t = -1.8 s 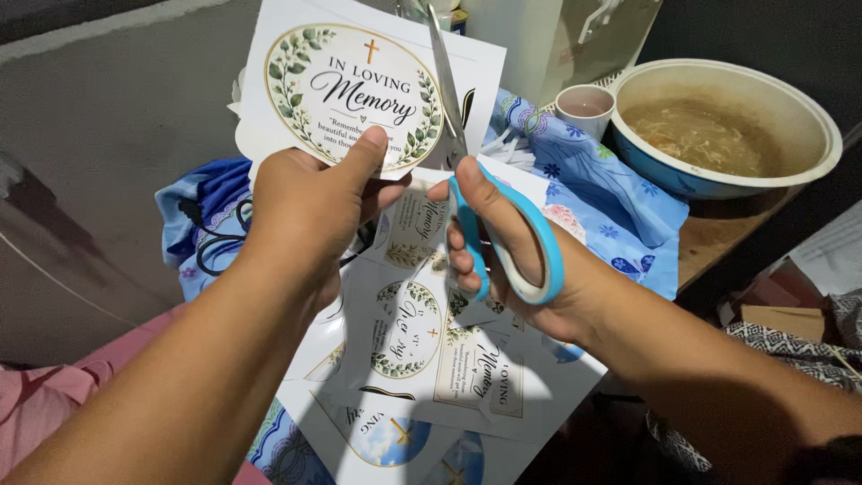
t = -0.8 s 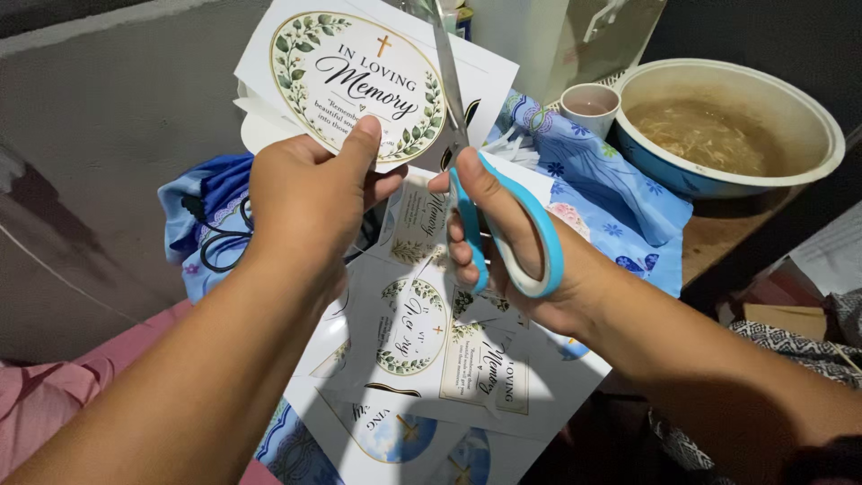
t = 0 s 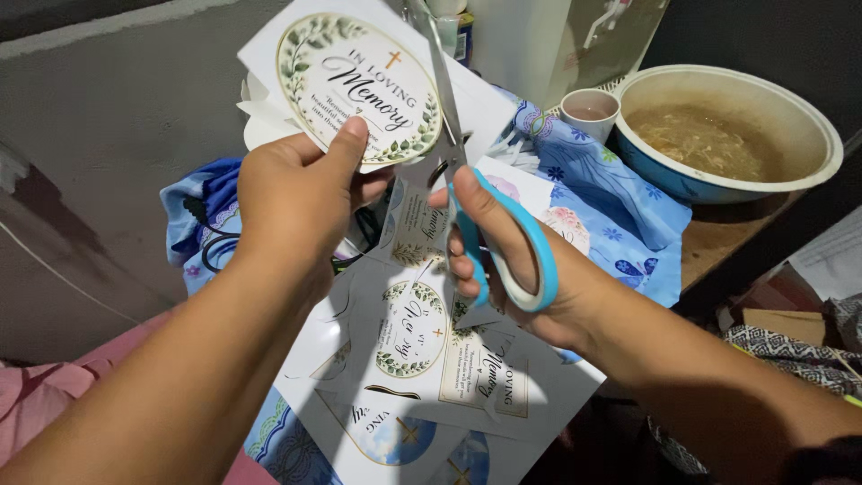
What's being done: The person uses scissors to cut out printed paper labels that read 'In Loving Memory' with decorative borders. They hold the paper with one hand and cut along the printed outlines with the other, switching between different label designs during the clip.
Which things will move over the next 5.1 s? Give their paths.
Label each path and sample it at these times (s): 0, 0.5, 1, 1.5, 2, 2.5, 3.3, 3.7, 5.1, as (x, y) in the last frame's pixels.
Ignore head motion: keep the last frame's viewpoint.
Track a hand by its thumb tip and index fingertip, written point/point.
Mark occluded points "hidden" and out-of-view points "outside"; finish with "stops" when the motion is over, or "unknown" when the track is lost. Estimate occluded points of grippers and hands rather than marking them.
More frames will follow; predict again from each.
blue-handled scissors: (465, 171) (470, 167) (471, 175) (475, 170) (474, 174) (480, 164) (469, 175) (476, 169) (486, 178)
oval leaf-bordered memorial label: (360, 89) (367, 93) (374, 104) (376, 102) (374, 94) (393, 113) (378, 98) (394, 103) (402, 110)
left hand: (359, 119)/(380, 138) (365, 125)/(383, 150) (370, 128)/(388, 145) (372, 127)/(388, 145) (362, 118)/(377, 139) (383, 131)/(405, 151) (354, 120)/(375, 131) (372, 129)/(387, 144) (380, 128)/(387, 147)
right hand: (462, 172)/(431, 207) (467, 163)/(439, 201) (472, 174)/(439, 209) (476, 168)/(442, 204) (473, 177)/(443, 208) (478, 162)/(448, 201) (469, 176)/(440, 210) (475, 171)/(444, 203) (482, 182)/(454, 210)

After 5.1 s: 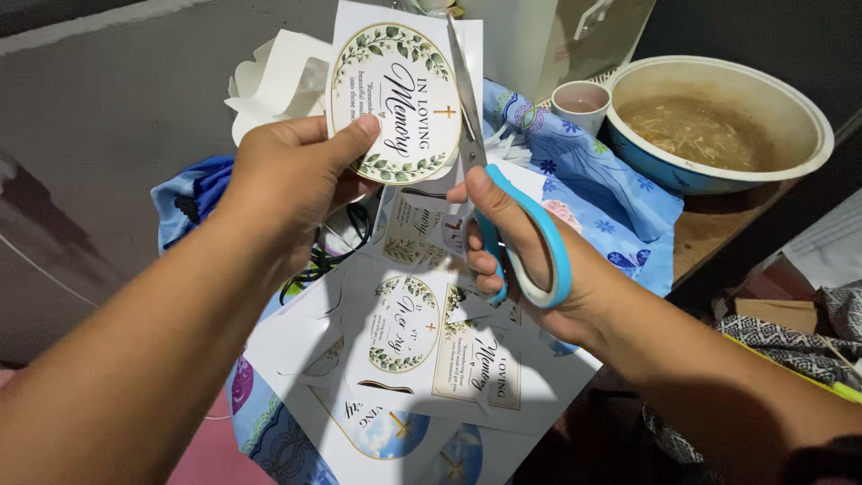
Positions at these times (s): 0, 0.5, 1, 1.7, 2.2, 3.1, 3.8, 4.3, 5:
blue-handled scissors: (481, 172) (493, 171) (495, 167) (492, 163) (491, 162) (499, 157) (495, 160) (494, 161) (495, 167)
oval leaf-bordered memorial label: (395, 104) (417, 139) (409, 119) (408, 112) (405, 114) (412, 121) (406, 120) stops
left hand: (372, 122)/(380, 142) (415, 177)/(414, 177) (405, 164)/(399, 166) (396, 165)/(392, 162) (392, 160)/(388, 152) (392, 167)/(388, 149) (379, 158)/(376, 151) (380, 150)/(372, 143) (369, 140)/(359, 133)
right hand: (477, 176)/(449, 205) (486, 173)/(465, 210) (494, 169)/(461, 199) (492, 166)/(459, 196) (492, 163)/(460, 194) (505, 157)/(467, 190) (503, 161)/(463, 193) (499, 163)/(464, 193) (499, 168)/(465, 199)

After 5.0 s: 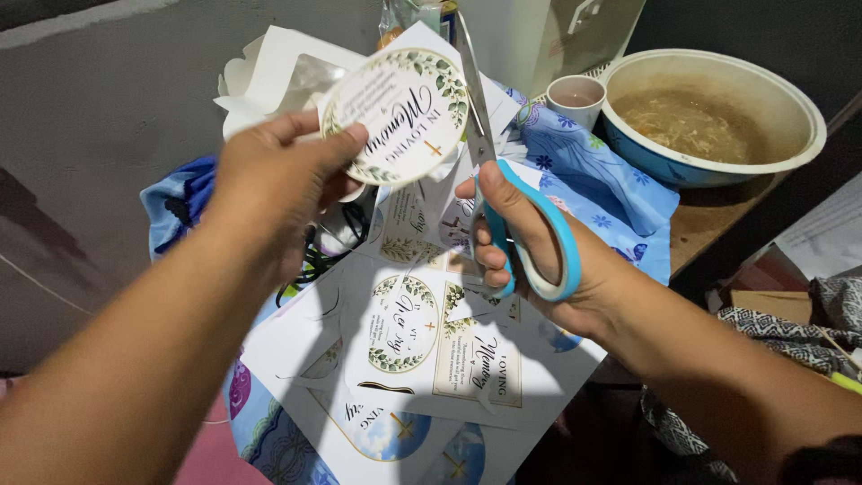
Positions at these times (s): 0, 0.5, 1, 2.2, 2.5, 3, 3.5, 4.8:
blue-handled scissors: (488, 164) (485, 166) (484, 168) (455, 171) (462, 168) (468, 166) (470, 162) (478, 163)
oval leaf-bordered memorial label: (396, 116) (393, 127) (387, 117) (365, 125) (361, 116) (367, 107) (368, 104) (366, 94)
left hand: (360, 138)/(350, 131) (390, 173)/(383, 153) (377, 157)/(361, 133) (372, 136)/(379, 143) (371, 131)/(371, 132) (379, 123)/(379, 125) (375, 121)/(380, 127) (365, 110)/(365, 116)
right hand: (491, 165)/(458, 197) (487, 167)/(453, 199) (485, 171)/(456, 200) (454, 175)/(426, 207) (462, 169)/(426, 201) (469, 169)/(433, 197) (474, 165)/(439, 195) (480, 165)/(445, 192)

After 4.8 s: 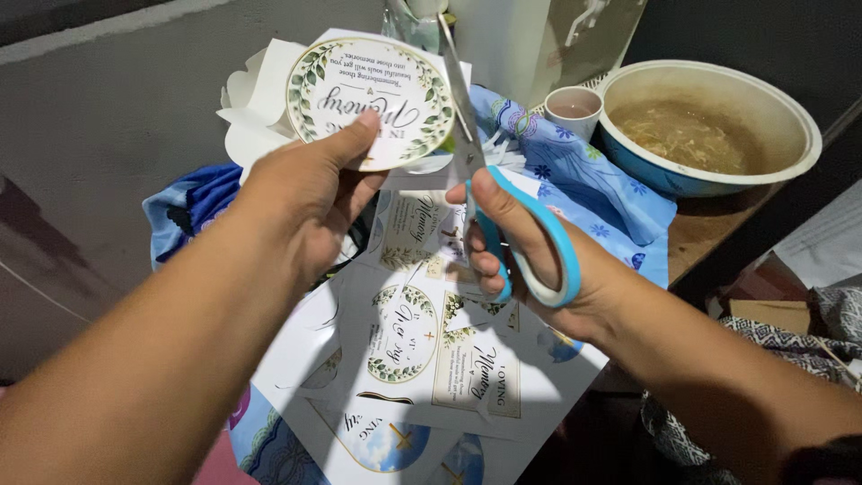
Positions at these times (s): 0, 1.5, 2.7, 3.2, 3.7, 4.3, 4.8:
blue-handled scissors: (480, 171) (469, 168) (475, 169) (478, 174) (472, 183) (470, 187) (473, 180)
oval leaf-bordered memorial label: (370, 104) (362, 104) (376, 112) (376, 106) (366, 109) (372, 126) (378, 115)
left hand: (369, 120)/(369, 125) (349, 116)/(350, 118) (363, 119)/(367, 123) (363, 114)/(369, 122) (352, 115)/(354, 117) (364, 137)/(366, 137) (372, 132)/(376, 136)
right hand: (482, 174)/(448, 200) (475, 166)/(435, 201) (486, 167)/(446, 205) (487, 170)/(447, 207) (478, 181)/(443, 217) (470, 189)/(443, 227) (477, 176)/(443, 215)

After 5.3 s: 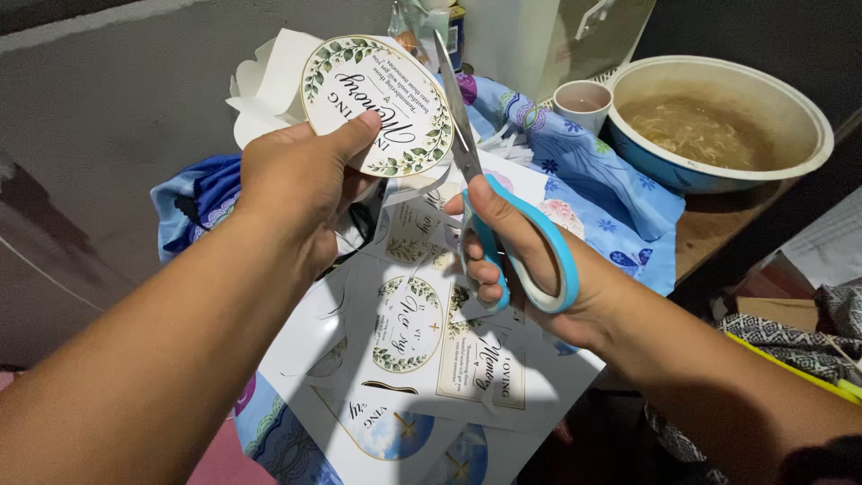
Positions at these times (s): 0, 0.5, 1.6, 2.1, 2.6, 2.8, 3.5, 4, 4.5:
left hand: (369, 122)/(374, 123) (357, 111)/(364, 113) (354, 106)/(360, 112) (349, 104)/(355, 115) (363, 107)/(371, 123) (364, 106)/(369, 121) (365, 111)/(374, 117) (356, 108)/(365, 118) (358, 107)/(366, 119)

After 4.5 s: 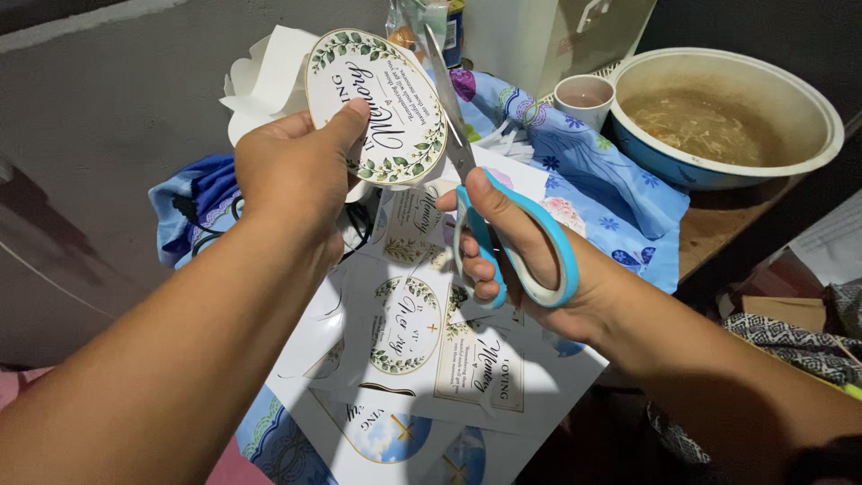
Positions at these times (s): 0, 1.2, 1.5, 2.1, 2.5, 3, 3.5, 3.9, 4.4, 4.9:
oval leaf-bordered memorial label: (376, 106) (387, 102) (384, 103) (386, 99) (382, 106) (389, 111) (386, 116) (385, 121) (378, 119) (361, 125)
left hand: (360, 105)/(368, 117) (372, 103)/(379, 112) (369, 101)/(373, 112) (371, 96)/(376, 105) (359, 89)/(372, 112) (370, 97)/(373, 121) (371, 102)/(376, 125) (370, 108)/(373, 130) (366, 100)/(371, 119) (341, 106)/(349, 128)
right hand: (480, 173)/(444, 212) (489, 159)/(449, 197) (488, 156)/(444, 199) (486, 162)/(449, 200) (485, 168)/(448, 205) (491, 155)/(450, 195) (492, 158)/(446, 198) (495, 160)/(448, 201) (494, 169)/(451, 206) (473, 191)/(449, 226)

